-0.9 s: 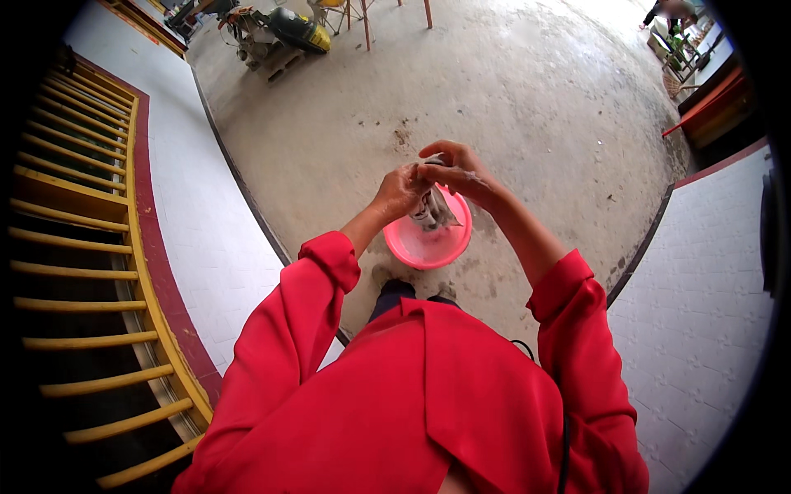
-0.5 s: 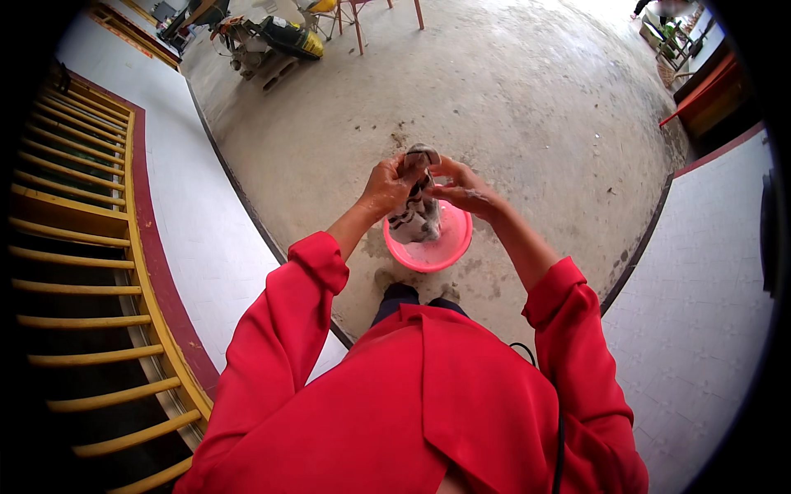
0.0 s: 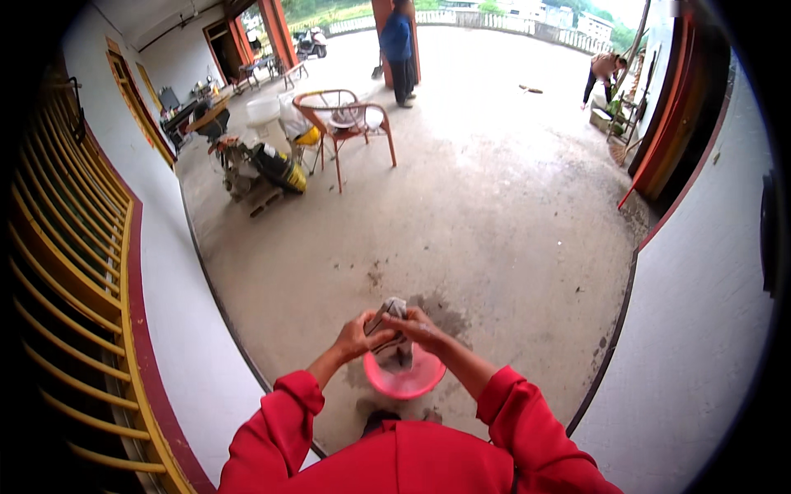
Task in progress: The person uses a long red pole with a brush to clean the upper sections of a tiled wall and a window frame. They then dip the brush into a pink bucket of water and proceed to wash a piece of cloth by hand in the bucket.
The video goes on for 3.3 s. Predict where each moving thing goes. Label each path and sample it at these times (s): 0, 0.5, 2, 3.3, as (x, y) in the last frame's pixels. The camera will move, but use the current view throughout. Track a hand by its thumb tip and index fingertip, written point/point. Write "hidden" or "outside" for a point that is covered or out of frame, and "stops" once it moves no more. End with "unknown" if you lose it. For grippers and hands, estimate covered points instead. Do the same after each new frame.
wet grey striped cloth: (391, 333) (395, 332) (395, 344) (406, 350)
left hand: (393, 334)/(384, 318) (375, 357)/(370, 355) (373, 324)/(371, 325) (368, 301)/(373, 289)
right hand: (385, 317)/(381, 323) (392, 310)/(387, 317) (389, 356)/(388, 352) (402, 358)/(398, 355)

